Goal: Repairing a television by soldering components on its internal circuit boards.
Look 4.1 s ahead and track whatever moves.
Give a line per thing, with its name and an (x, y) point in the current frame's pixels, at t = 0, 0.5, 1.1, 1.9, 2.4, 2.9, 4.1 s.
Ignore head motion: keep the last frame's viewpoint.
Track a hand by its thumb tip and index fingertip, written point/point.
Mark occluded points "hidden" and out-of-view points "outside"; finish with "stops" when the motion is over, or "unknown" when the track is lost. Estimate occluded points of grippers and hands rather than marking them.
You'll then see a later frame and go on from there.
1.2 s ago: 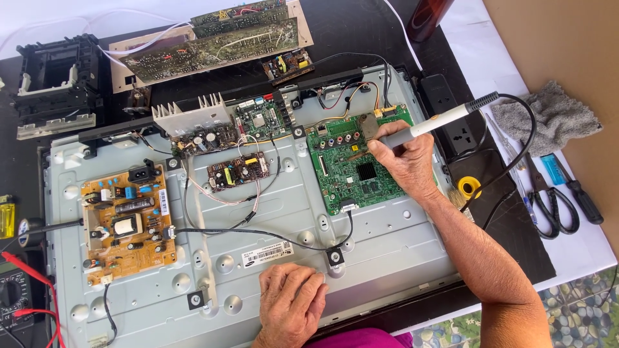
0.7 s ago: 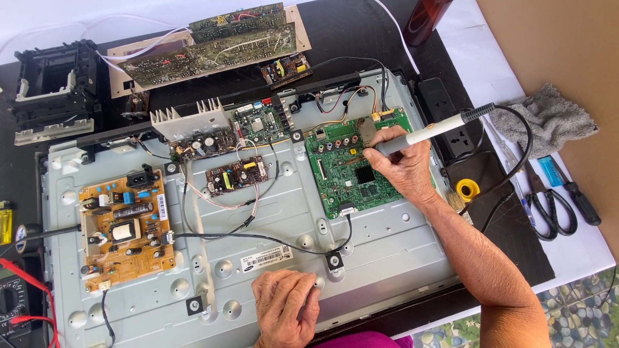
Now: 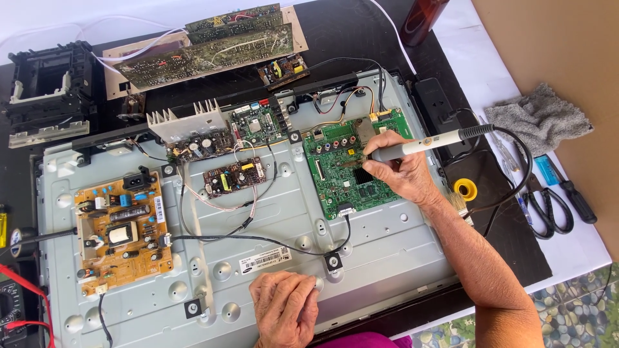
white and grey soldering iron: (421, 145) (423, 147) (425, 137) (424, 144) (428, 139) (430, 139) (433, 135)
right hand: (363, 164)/(366, 152) (368, 161)/(369, 153) (371, 150)/(372, 147) (369, 154)/(372, 151) (373, 150)/(375, 150) (375, 149)/(377, 149) (378, 144)/(380, 146)

